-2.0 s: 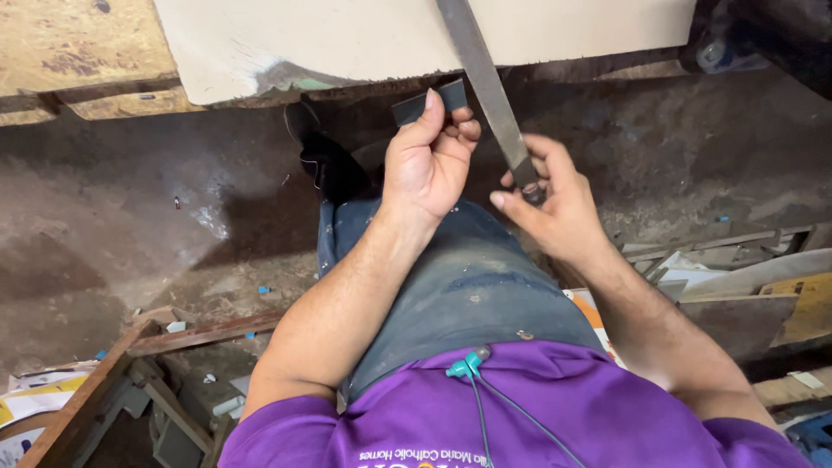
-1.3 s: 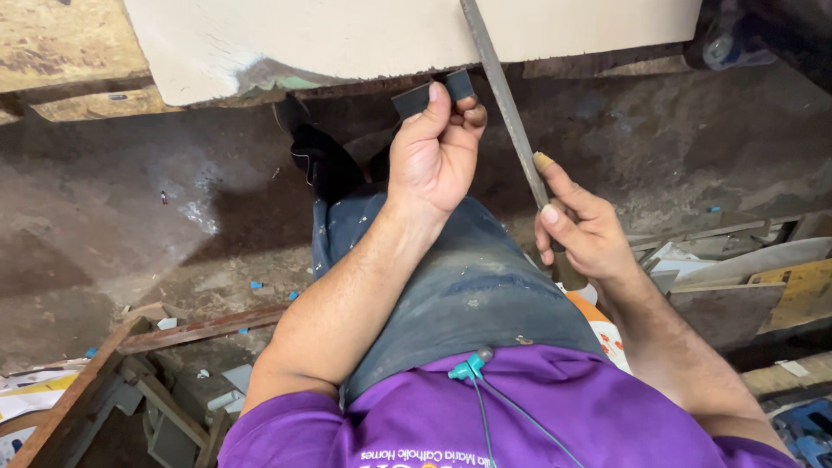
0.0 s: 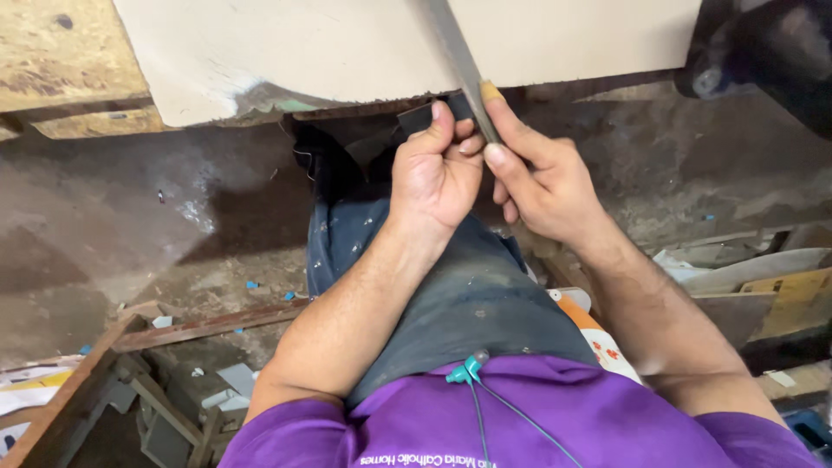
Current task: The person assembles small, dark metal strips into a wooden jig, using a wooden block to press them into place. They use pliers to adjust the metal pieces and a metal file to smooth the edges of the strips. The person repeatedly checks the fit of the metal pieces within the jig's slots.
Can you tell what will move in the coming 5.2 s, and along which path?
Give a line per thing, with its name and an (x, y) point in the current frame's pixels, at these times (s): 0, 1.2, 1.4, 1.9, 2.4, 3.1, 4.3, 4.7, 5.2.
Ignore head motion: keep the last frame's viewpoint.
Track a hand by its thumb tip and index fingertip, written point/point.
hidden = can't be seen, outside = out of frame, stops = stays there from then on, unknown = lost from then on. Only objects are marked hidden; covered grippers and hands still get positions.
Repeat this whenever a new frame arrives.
long flat metal file: (468, 75) (495, 134) (468, 114) (473, 121) (484, 138) (446, 60) (671, 9) outside hidden
short dark metal strip: (434, 112) (420, 111) (419, 116) (416, 117) (420, 111) (416, 118) (371, 157) (121, 251) (217, 201)
left hand: (433, 107)/(451, 117) (420, 99)/(432, 109) (428, 102)/(444, 108) (425, 103)/(442, 112) (426, 103)/(442, 109) (424, 105)/(441, 113) (374, 154)/(365, 161) (112, 247)/(112, 234) (216, 204)/(177, 165)
right hand: (499, 163)/(492, 111) (518, 223)/(511, 174) (504, 208)/(499, 157) (508, 218)/(502, 167) (513, 220)/(506, 169) (488, 176)/(481, 121) (639, 92)/(685, 34) (571, 148)/(599, 102) (427, 230)/(426, 195)

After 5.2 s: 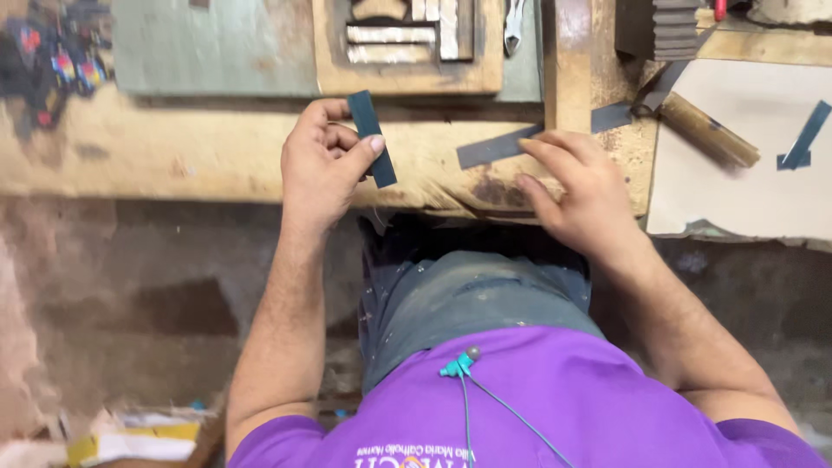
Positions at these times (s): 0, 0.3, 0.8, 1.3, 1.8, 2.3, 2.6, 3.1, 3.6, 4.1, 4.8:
short dark metal strip: (372, 138) (417, 91) (443, 98) (444, 119) (446, 124) (449, 124) (451, 126) (452, 128) (455, 128) (466, 115) (455, 106)
left hand: (373, 137)/(355, 109) (426, 83)/(419, 62) (439, 103)/(444, 84) (440, 123)/(447, 107) (435, 129)/(441, 111) (439, 132)/(445, 111) (442, 131)/(448, 111) (443, 134)/(447, 114) (438, 127)/(445, 117) (448, 123)/(430, 114) (426, 123)/(439, 126)
right hand: (521, 180)/(526, 141) (498, 173)/(520, 119) (496, 170)/(512, 131) (497, 180)/(512, 148) (495, 183)/(511, 150) (495, 182)/(512, 153) (496, 184)/(514, 155) (497, 187)/(513, 154) (499, 186)/(516, 156) (510, 193)/(527, 160) (578, 161)/(623, 126)

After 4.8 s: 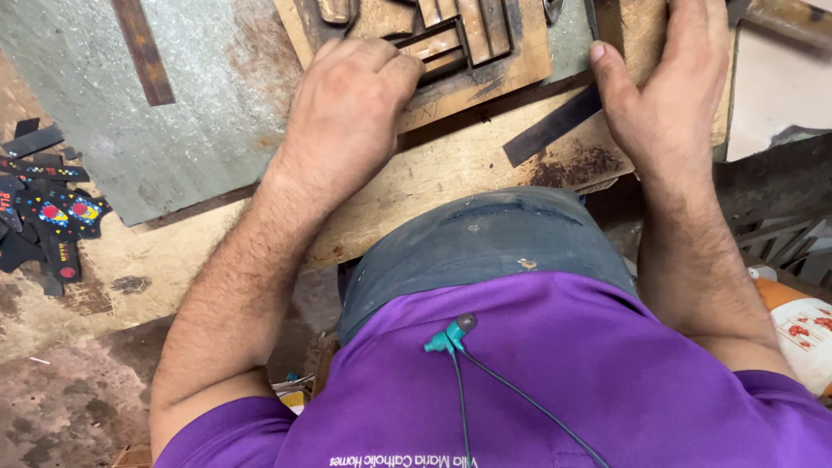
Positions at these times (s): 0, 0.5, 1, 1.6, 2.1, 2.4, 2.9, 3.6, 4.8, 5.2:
short dark metal strip: (419, 38) (416, 41) hidden hidden (378, 27) stops
red-stained wooden block: (638, 36) (638, 55) (491, 63) (493, 65) (488, 60) (470, 76) (438, 83) (431, 85) (452, 91) (452, 106)
left hand: (388, 73)/(406, 72) (389, 91)/(408, 88) (399, 96)/(409, 93) (410, 90)/(414, 88) (392, 141)/(331, 50) (389, 134)/(334, 58) (388, 134)/(339, 59) (384, 135)/(340, 78) (364, 122)/(343, 114) (367, 121)/(345, 114)
right hand: (605, 59)/outside (626, 78)/(654, 38) (522, 154)/(549, 67) (514, 148)/(547, 63) (525, 146)/(561, 58) (516, 145)/(551, 62) (509, 154)/(519, 77) (518, 159)/(538, 74) (536, 168)/(555, 104) (542, 178)/(554, 108)

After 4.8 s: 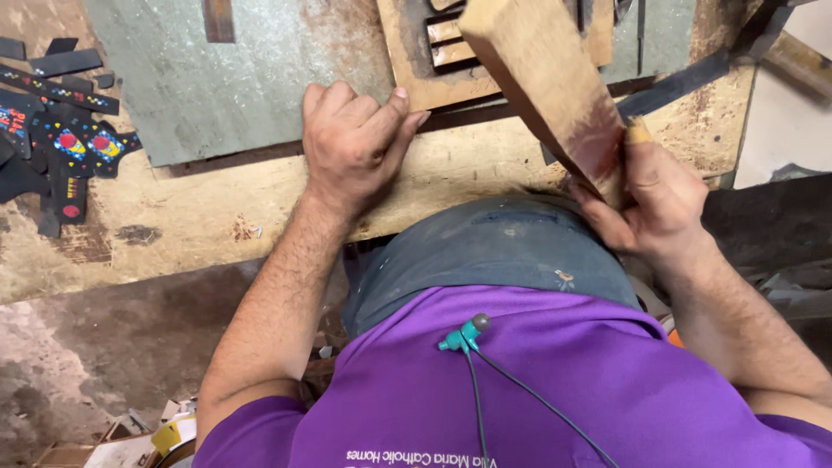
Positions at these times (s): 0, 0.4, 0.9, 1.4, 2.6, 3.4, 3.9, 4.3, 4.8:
red-stained wooden block: (549, 88) (543, 103) (533, 102) (630, 107) (543, 107) (601, 92) (552, 96) (530, 75) (572, 67)
left hand: (420, 113)/(403, 101) (423, 112)/(404, 102) (420, 114)/(403, 102) (419, 115)/(401, 102) (428, 116)/(411, 107) (427, 125)/(411, 115) stops
right hand: (574, 181)/(611, 121) (579, 191)/(608, 125) (588, 196)/(613, 132) (614, 202)/(674, 146) (592, 204)/(621, 137) (633, 192)/(676, 121) (617, 199)/(642, 125) (598, 190)/(619, 108) (611, 184)/(653, 98)

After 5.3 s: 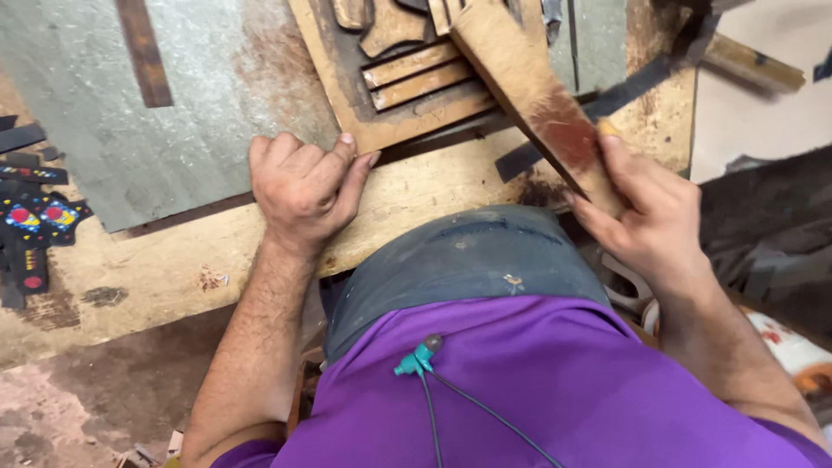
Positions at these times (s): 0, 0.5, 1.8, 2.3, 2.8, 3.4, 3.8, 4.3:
red-stained wooden block: (536, 101) (618, 56) stops
dark metal pliers: (551, 18) hidden (584, 16) (712, 55) (461, 54) (407, 80) (416, 85) (419, 97)
left hand: (371, 149)/(352, 148) (383, 160)/(346, 134) (387, 164)/(323, 109) (398, 166)/(332, 106) (401, 163)/(338, 99) (411, 186)/(355, 82) stops
right hand: (575, 191)/(615, 132) (602, 137)/(656, 58) outside (716, 51)/outside (514, 52)/(530, 4) (434, 99)/(444, 59) (429, 97)/(445, 103) (434, 112)/(443, 118)

